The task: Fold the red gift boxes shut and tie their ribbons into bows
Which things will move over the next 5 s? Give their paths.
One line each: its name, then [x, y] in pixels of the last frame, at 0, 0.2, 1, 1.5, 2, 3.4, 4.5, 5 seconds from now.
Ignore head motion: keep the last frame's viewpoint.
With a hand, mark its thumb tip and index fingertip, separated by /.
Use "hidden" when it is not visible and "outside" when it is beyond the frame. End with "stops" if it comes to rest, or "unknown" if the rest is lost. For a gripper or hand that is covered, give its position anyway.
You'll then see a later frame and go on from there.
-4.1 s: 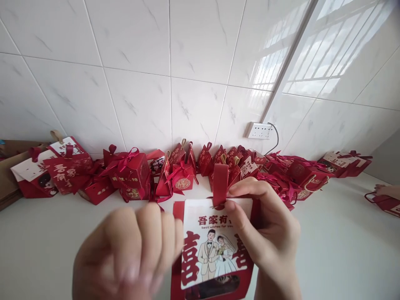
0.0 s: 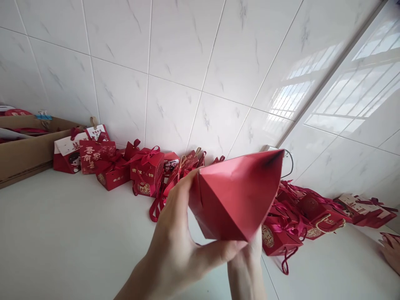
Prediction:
red gift box with bride and groom picture: [238, 198] [246, 190] [228, 284] outside hidden hidden hidden hidden
red gift box with satin bow and cord handles: [281, 233] [281, 233] [281, 233] [281, 233] [281, 233] [281, 233] [281, 233] [260, 227]
left hand: [241, 230]/[204, 164] [212, 212]/[175, 149] [206, 218]/[216, 195] [264, 299]/[263, 296] outside outside outside unknown
right hand: [248, 187]/[229, 173] [276, 193]/[274, 179] [264, 251]/[250, 233] outside unknown

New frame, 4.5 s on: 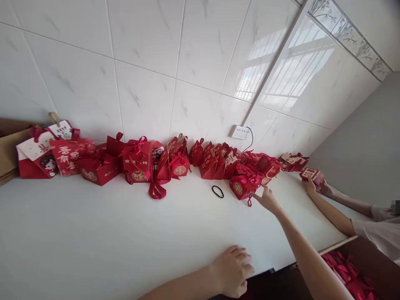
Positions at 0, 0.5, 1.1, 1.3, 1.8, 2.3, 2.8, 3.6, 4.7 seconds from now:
red gift box with satin bow and cord handles: [242, 185] [234, 173] [215, 187] [215, 184] [206, 161] [209, 161] [194, 163] [193, 159] [188, 158]

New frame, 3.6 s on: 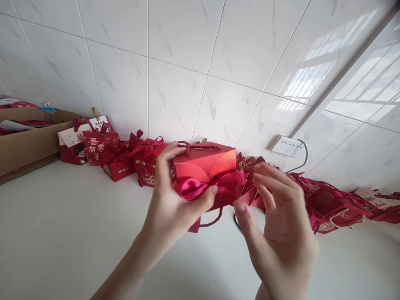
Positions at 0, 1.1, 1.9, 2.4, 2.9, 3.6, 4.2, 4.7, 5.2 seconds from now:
red gift box with satin bow and cord handles: [205, 177] [198, 173] [200, 177] [206, 182] [208, 189] [197, 207] [202, 208] stops
left hand: [212, 183]/[188, 150] [203, 174]/[177, 147] [204, 177]/[181, 147] [212, 184]/[192, 153] [209, 189]/[201, 169] [195, 210]/[183, 196] [191, 205]/[187, 212] stops
right hand: [234, 201]/[252, 174] [209, 223]/[213, 234] [186, 248]/[199, 265] [246, 235]/[243, 256] [219, 190]/[227, 198] [209, 214]/[209, 221] [216, 212]/[215, 218] stops

